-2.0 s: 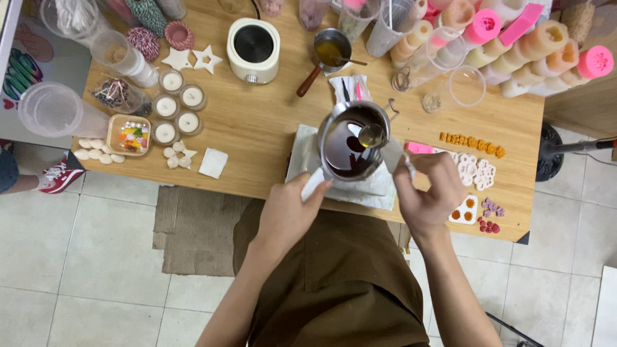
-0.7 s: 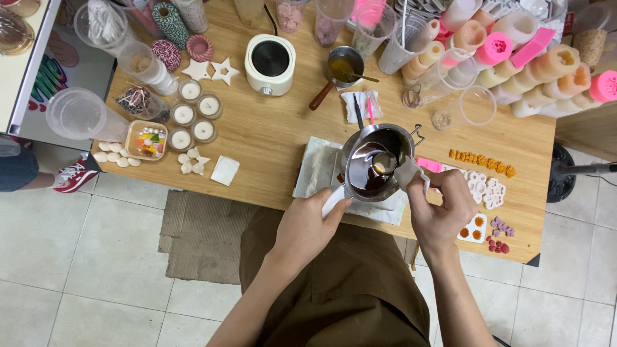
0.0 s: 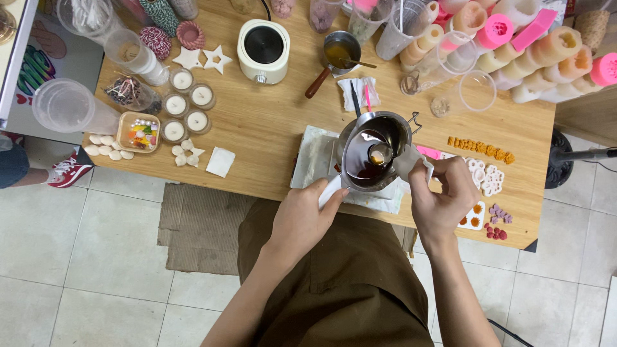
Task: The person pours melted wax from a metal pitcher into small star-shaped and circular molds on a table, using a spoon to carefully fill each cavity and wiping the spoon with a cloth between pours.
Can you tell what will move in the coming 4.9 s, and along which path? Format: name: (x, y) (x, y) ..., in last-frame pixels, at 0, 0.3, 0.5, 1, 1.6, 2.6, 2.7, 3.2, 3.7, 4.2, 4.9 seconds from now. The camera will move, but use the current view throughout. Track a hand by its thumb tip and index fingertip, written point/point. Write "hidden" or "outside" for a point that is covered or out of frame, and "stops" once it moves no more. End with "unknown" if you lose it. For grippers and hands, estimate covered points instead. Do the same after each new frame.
metal wax pitcher: (375, 151) (370, 149) (353, 140) (314, 122) (316, 125) (322, 126) (322, 127) (327, 132) (368, 151) (383, 161) (370, 152)
small metal spoon: (381, 155) (382, 156) (382, 159) (375, 164) (375, 164) (375, 168) (374, 168) (384, 164) (391, 136) (396, 145) (394, 151)
small folded white tissue: (410, 162) (417, 164) (419, 170) (395, 177) (389, 183) (376, 191) (378, 192) (409, 185) (412, 155) (409, 163) (422, 166)
white paper towel handle wrap: (330, 191) (327, 189) (312, 182) (280, 173) (281, 175) (288, 175) (288, 176) (290, 181) (322, 193) (333, 200) (322, 190)
left hand: (346, 192)/(330, 198) (342, 190)/(328, 195) (326, 181)/(315, 186) (296, 167)/(278, 182) (298, 170)/(281, 187) (303, 171)/(288, 186) (303, 173)/(289, 186) (305, 179)/(291, 197) (339, 191)/(321, 200) (351, 200)/(330, 212) (340, 190)/(326, 196)
right hand: (423, 162)/(431, 173) (431, 164)/(438, 178) (435, 169)/(442, 183) (406, 178)/(411, 182) (398, 186)/(402, 184) (376, 200)/(378, 203) (376, 201)/(377, 204) (424, 188)/(428, 196) (422, 160)/(430, 161) (411, 171)/(421, 162) (436, 168)/(444, 173)

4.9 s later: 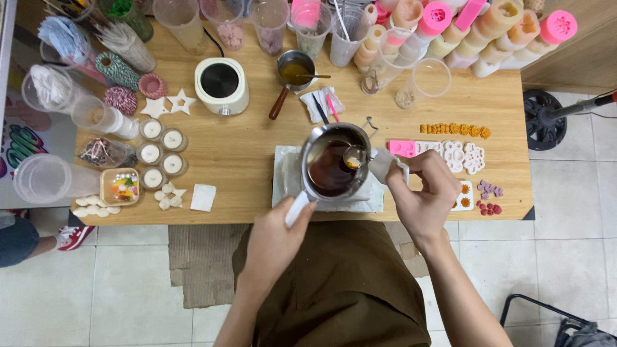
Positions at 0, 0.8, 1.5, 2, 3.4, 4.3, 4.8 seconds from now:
metal wax pitcher: (335, 162) (263, 155) (265, 154) (268, 152) (202, 88) (201, 76) (207, 74)
small metal spoon: (356, 157) (344, 169) (343, 172) (351, 163) hidden (216, 77) (216, 77)
small folded white tissue: (386, 166) (321, 191) (318, 198) (347, 180) (282, 170) (389, 138) (368, 130)
white paper towel handle wrap: (297, 208) (243, 204) (244, 205) (246, 202) (198, 150) (184, 121) (184, 128)
left hand: (312, 205)/(303, 212) (265, 196)/(254, 211) (268, 196)/(260, 214) (268, 193)/(259, 207) (178, 144)/(198, 154) (178, 103)/(193, 131) (166, 103)/(171, 115)
right hand: (399, 165)/(407, 168) (367, 182)/(372, 181) (360, 190)/(366, 189) (395, 168)/(402, 178) (270, 188)/(277, 165) (401, 169)/(412, 146) (384, 138)/(383, 126)

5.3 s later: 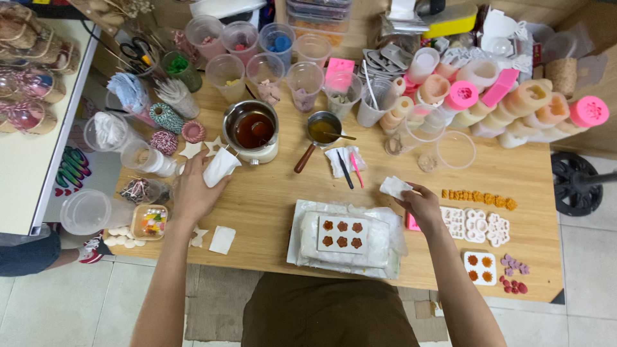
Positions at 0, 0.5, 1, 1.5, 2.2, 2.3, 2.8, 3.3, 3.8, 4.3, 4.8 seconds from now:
small folded white tissue: (394, 188) (387, 174) stops
left hand: (228, 174)/(206, 151) (236, 170)/(222, 151) (235, 188)/(216, 170) (306, 266)/(296, 219) (321, 263)/(323, 211) (321, 264)/(322, 209) (318, 268)/(308, 205) (315, 264)/(303, 208) (319, 262)/(311, 208) (320, 256)/(322, 210) (319, 254)/(321, 211)
right hand: (406, 193)/(406, 187) (398, 179)/(400, 172) (410, 197)/(412, 188) (390, 233)/(395, 205) (353, 262)/(347, 216) (348, 262)/(343, 216) (345, 255)/(339, 213) (346, 255)/(342, 210) (347, 258)/(342, 209) (370, 256)/(371, 213) (368, 257)/(369, 215)

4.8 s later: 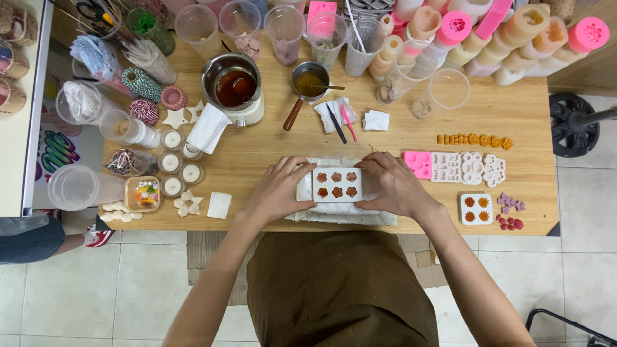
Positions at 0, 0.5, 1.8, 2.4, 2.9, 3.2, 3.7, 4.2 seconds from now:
white six-cavity flower mold: (336, 185) (339, 182) (352, 182) (401, 190) (440, 209) (444, 222) (436, 226) (426, 220)
left hand: (311, 208)/(310, 165) (313, 208)/(311, 167) (319, 207)/(318, 168) (358, 207)/(364, 169) (389, 220)/(400, 180) (394, 233)/(404, 193) (386, 235)/(396, 200) (383, 230)/(391, 201)
right hand: (361, 207)/(360, 165) (363, 205)/(360, 165) (370, 204)/(370, 166) (408, 216)/(417, 177) (447, 236)/(455, 200) (447, 249)/(461, 211) (435, 251)/(448, 217) (425, 244)/(436, 213)

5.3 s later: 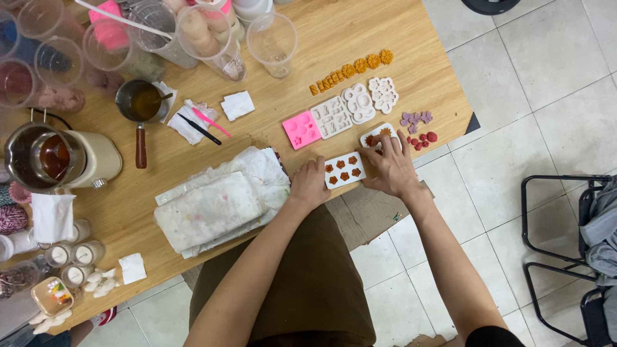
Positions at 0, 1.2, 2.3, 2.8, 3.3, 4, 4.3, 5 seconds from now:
small folded white tissue: (237, 105) (237, 105) (237, 105) (237, 105) (237, 105) (237, 105) (268, 106) (263, 109)
white six-cavity flower mold: (343, 171) (350, 167) (338, 183) stops
pink square silicone mold: (301, 130) (301, 130) (305, 128) (227, 154) (211, 209) (243, 204) stops
left hand: (326, 191)/(320, 162) (339, 191)/(326, 158) (269, 264)/(267, 253) (240, 259)/(238, 250) (237, 262)/(234, 254) (106, 238)/(108, 230) (144, 236)/(131, 224) (109, 196)/(86, 195)
right hand: (365, 185)/(360, 147) (375, 180)/(362, 141) (319, 142)/(309, 102) (252, 174)/(226, 122) (224, 227)/(196, 193) (298, 110)/(297, 100) (298, 116)/(279, 89) (291, 99)/(292, 88)

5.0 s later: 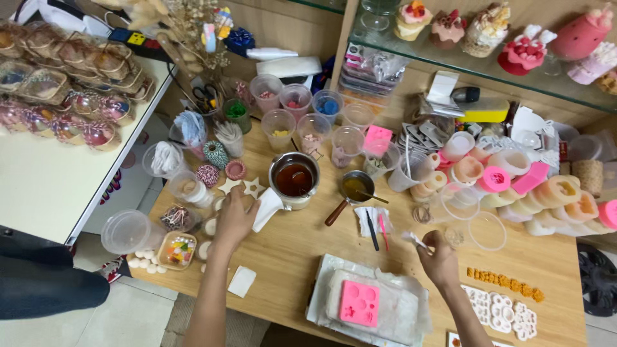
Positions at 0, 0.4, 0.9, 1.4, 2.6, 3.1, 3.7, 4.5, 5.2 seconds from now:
metal wax pitcher: (294, 176) (294, 176) (294, 176) (282, 163) (288, 153) (289, 154) (289, 151) (304, 182) (326, 242)
small metal spoon: (299, 178) (299, 178) (299, 178) (299, 178) hidden hidden hidden (316, 185) (338, 227)
small folded white tissue: (415, 240) (349, 204) (304, 183) (305, 175) (295, 152) (294, 151) (293, 148) (327, 178) (346, 233)
white paper towel handle wrap: (267, 208) (271, 204) (278, 215) (273, 212) (280, 198) (280, 188) (280, 184) (285, 221) (302, 280)
left hand: (258, 201)/(241, 186) (273, 198)/(268, 194) (280, 205)/(283, 207) (287, 210)/(293, 205) (283, 194)/(282, 197) (288, 211)/(276, 194) (282, 184)/(279, 194) (286, 217)/(283, 235) (305, 267)/(297, 286)
right hand: (418, 245)/(425, 239) (362, 207)/(371, 188) (308, 184)/(316, 175) (309, 178)/(323, 174) (297, 155)/(300, 145) (300, 153)/(299, 142) (298, 148)/(297, 143) (341, 174)/(342, 169) (364, 225)/(365, 218)

